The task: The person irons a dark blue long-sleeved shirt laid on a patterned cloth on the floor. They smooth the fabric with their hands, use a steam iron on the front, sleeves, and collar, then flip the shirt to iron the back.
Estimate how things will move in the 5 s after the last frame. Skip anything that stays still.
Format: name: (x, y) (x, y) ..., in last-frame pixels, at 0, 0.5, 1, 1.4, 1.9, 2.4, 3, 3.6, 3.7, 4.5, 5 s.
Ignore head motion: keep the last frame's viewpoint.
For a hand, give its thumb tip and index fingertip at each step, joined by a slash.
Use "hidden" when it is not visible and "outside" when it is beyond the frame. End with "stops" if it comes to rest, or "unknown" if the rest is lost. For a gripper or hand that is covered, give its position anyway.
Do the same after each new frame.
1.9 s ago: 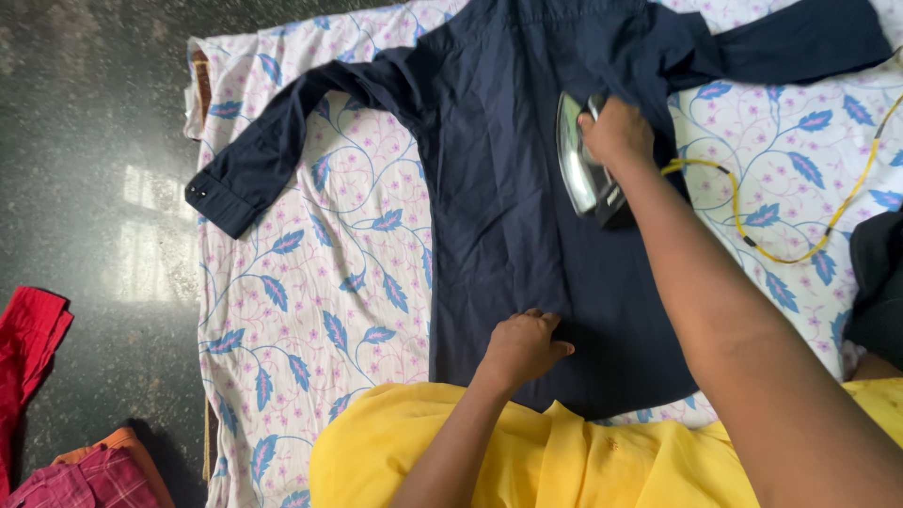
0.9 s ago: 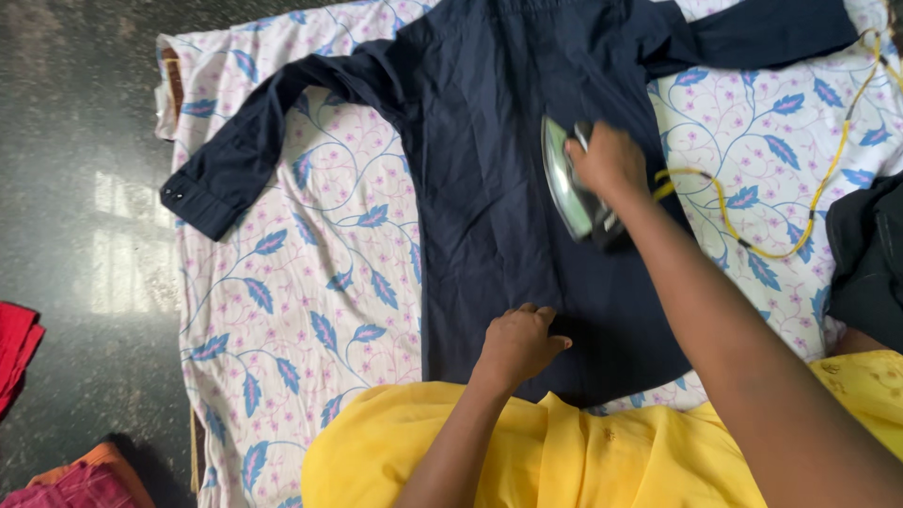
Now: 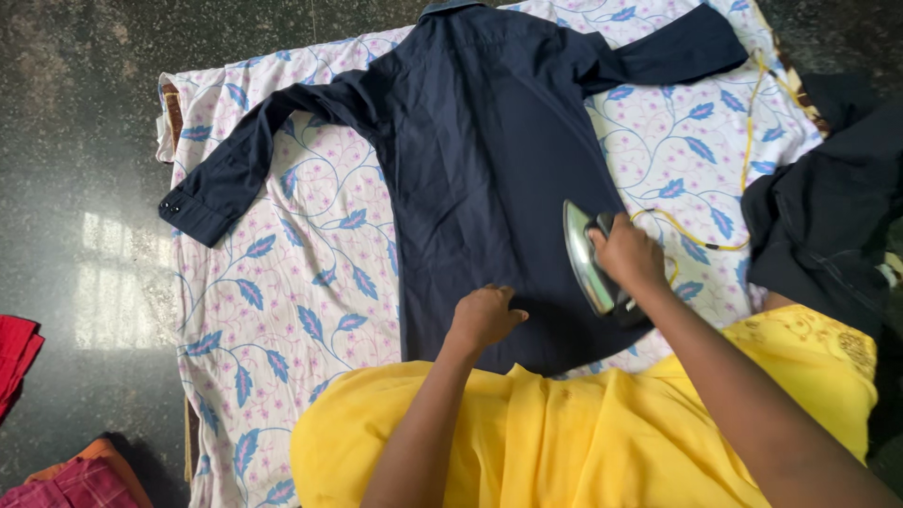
steam iron with yellow cord: (600, 260) (584, 234) (550, 148) (582, 251) (605, 242) (575, 129) (585, 285) (538, 176) (534, 157) (561, 293) (534, 194)
right hand: (590, 232)/(617, 228) (573, 204)/(599, 200) (536, 118)/(563, 111) (571, 224)/(597, 219) (593, 213)/(620, 208) (564, 98)/(590, 94) (578, 258)/(602, 253) (529, 148)/(553, 143) (522, 127)/(546, 121) (555, 270)/(580, 264) (522, 166)/(545, 160)

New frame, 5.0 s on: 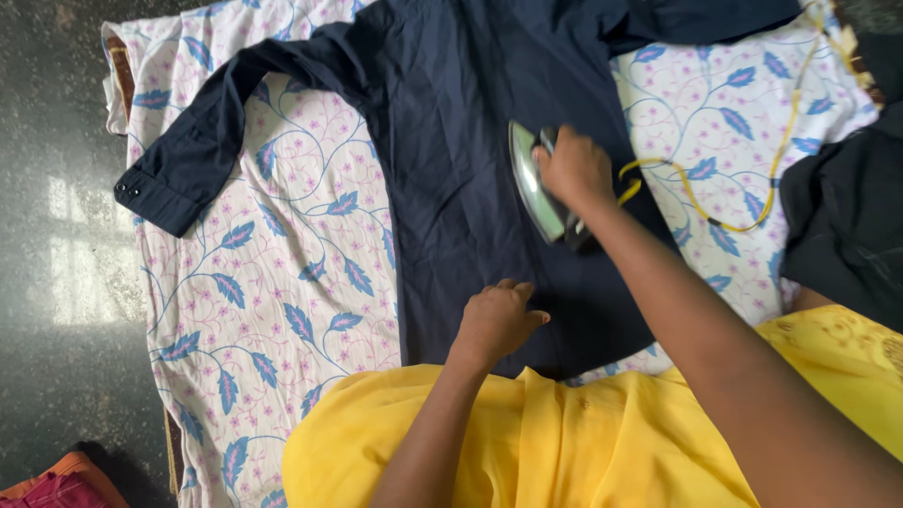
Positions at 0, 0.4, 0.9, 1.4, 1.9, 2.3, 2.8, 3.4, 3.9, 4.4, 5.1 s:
steam iron with yellow cord: (547, 183) (547, 84) (580, 230) (531, 297) (463, 186) (448, 263) (461, 277) (414, 160) (434, 278) (465, 286) (469, 181)
left hand: (546, 318)/(529, 289) (544, 317)/(527, 285) (534, 317)/(515, 292) (476, 270)/(453, 255) (449, 262)/(440, 252) (415, 247)/(413, 250) (485, 265)/(431, 235) (403, 139)/(375, 107) (425, 279)/(398, 240) (459, 289)/(431, 246) (462, 173)/(438, 137)
right hand: (535, 150)/(562, 143) (536, 42)/(566, 35) (572, 199)/(601, 192) (519, 272)/(546, 264) (444, 152)/(472, 145) (424, 234)/(454, 223) (581, 300)/(602, 270) (579, 283)/(602, 249) stops

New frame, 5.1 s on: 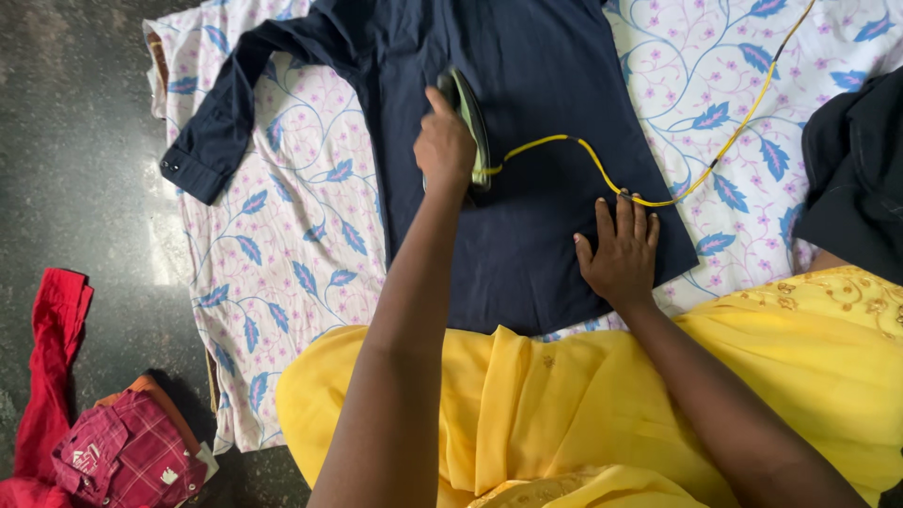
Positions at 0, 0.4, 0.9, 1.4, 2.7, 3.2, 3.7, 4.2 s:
steam iron with yellow cord: (461, 134) (488, 259) (431, 219) (398, 164) (445, 137) (486, 244) (499, 291) (475, 228)
left hand: (453, 126)/(425, 90) (487, 267)/(453, 225) (422, 216)/(390, 185) (388, 155)/(356, 126) (434, 122)/(414, 96) (481, 242)/(455, 206) (497, 285)/(498, 260) (443, 251)/(449, 236)
right hand: (579, 235)/(604, 201) (585, 235)/(610, 199) (581, 237)/(605, 202) (580, 236)/(605, 201) (586, 239)/(609, 205) (588, 245)/(613, 207) (511, 289)/(526, 259) (462, 196)/(474, 158)

